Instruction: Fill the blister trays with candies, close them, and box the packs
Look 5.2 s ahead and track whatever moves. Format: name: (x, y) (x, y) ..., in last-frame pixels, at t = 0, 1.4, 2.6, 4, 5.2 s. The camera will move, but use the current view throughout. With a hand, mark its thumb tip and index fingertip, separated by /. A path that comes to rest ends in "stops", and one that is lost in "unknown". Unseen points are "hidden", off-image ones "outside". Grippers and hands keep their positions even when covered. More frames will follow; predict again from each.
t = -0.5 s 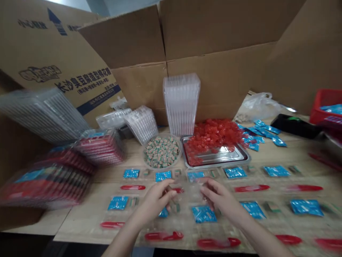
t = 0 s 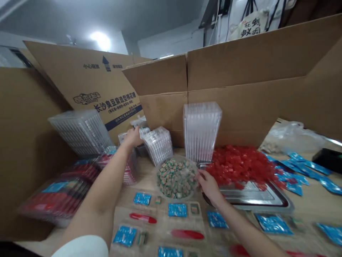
thin stack of clear blister trays: (131, 136) outside (166, 197) (144, 186) (166, 202)
right hand: (196, 174)/(195, 171) outside/(216, 240) (185, 181)/(186, 183) unknown

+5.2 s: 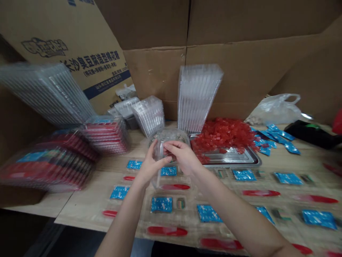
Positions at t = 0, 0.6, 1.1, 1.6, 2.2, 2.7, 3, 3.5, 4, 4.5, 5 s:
thin stack of clear blister trays: (160, 163) (128, 155) hidden hidden hidden hidden hidden hidden hidden hidden hidden
clear plastic blister tray: hidden hidden hidden hidden hidden hidden hidden (145, 106) (174, 177) (163, 175) (134, 161)
left hand: (170, 156)/(157, 140) (155, 155)/(142, 137) (130, 113)/(127, 98) (128, 107)/(125, 101) (126, 103)/(123, 100) unknown
right hand: (165, 144)/(164, 146) (188, 142)/(190, 138) (200, 146)/(196, 146) (197, 145)/(194, 146) (197, 149)/(194, 148) unknown

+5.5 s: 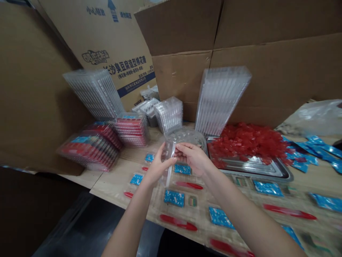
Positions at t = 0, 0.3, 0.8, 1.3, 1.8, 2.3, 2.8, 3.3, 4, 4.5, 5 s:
clear plastic blister tray: (169, 161) (159, 161) (169, 162) (164, 161) (166, 160) (150, 155) (169, 172) (233, 226) (233, 232) (231, 231) (231, 231)
left hand: (175, 158)/(165, 143) (164, 152)/(159, 142) (174, 156)/(167, 142) (170, 155)/(164, 143) (173, 158)/(165, 143) (153, 148)/(148, 137) (160, 159)/(186, 156) (217, 201)/(208, 189) (230, 235)/(236, 217) (213, 172)/(217, 164) (210, 164)/(215, 165)
right hand: (176, 145)/(175, 148) (180, 140)/(180, 142) (178, 144)/(177, 146) (180, 144)/(178, 145) (174, 144)/(174, 145) (186, 137)/(185, 139) (193, 145)/(191, 143) (271, 231)/(272, 238) (274, 238)/(281, 254) (252, 133)/(256, 132) (239, 159)/(238, 151)

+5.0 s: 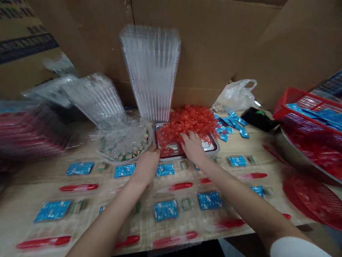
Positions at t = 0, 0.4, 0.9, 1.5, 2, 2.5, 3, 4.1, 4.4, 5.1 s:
red wrapped candy: hidden hidden (191, 183) (197, 211) (193, 210) (193, 210) (193, 210) (193, 210) hidden hidden
red wrapped candy: hidden hidden hidden hidden (186, 154) (183, 210) hidden (185, 206) (185, 206) hidden
red wrapped candy: hidden hidden hidden hidden hidden hidden hidden (191, 179) (190, 198) (183, 222)
left hand: (155, 156)/(162, 154) (155, 155)/(162, 153) (189, 184)/(190, 182) (174, 246)/(178, 236) (174, 240)/(180, 230) (173, 241)/(179, 231) (173, 239)/(179, 232) (174, 238)/(180, 228) (174, 241)/(179, 230) (176, 214)/(177, 213)
right hand: (183, 142)/(183, 134) (174, 138)/(173, 139) (193, 180)/(188, 180) (201, 207)/(195, 201) (187, 161)/(184, 160) (190, 210)/(184, 210) (186, 212)/(180, 208) (193, 181)/(188, 175) (193, 201)/(190, 195) (190, 229)/(186, 226)

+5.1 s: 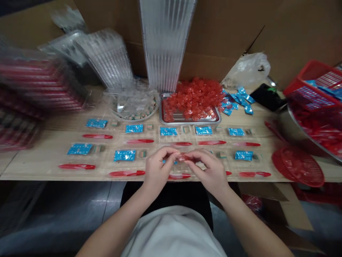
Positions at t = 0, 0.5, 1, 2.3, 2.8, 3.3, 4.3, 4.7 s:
left hand: (176, 152)/(177, 153) (170, 181)/(176, 181) (171, 179)/(176, 180) (181, 162)/(181, 161) (170, 177)/(173, 177) (175, 155)/(175, 151) (172, 178)/(179, 175) (171, 174)/(178, 173)
right hand: (186, 161)/(184, 159) (183, 156)/(181, 156) (176, 155)/(175, 155) (186, 156)/(184, 153) (179, 155)/(177, 156) (187, 158)/(186, 151) (286, 152)/(286, 144) (192, 112)/(188, 113)

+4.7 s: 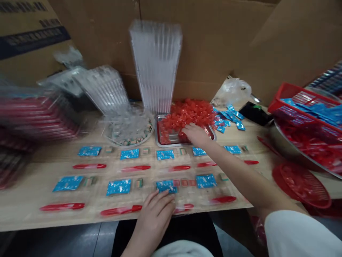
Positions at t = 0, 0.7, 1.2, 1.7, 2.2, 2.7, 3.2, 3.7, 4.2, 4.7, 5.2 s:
red wrapped candy: hidden (178, 146) (181, 158) (179, 177) (171, 184) (165, 182) (167, 180) (164, 180) (164, 177) (163, 178) (170, 173)
left hand: (170, 209)/(178, 206) (179, 150)/(177, 142) (172, 167)/(176, 160) (169, 187)/(176, 181) (161, 214)/(166, 209) (159, 201)/(164, 196) (160, 205)/(162, 200) (155, 196)/(158, 189) (158, 202)/(161, 199) (160, 202)/(164, 198) (160, 195)/(162, 188)
right hand: (187, 133)/(183, 134) (181, 149)/(182, 143) (188, 156)/(187, 152) (182, 184)/(177, 174) (175, 185)/(173, 186) (167, 184)/(162, 179) (168, 183)/(163, 179) (166, 182)/(161, 177) (162, 176)/(162, 176) (160, 177)/(160, 178) (170, 170)/(168, 168)

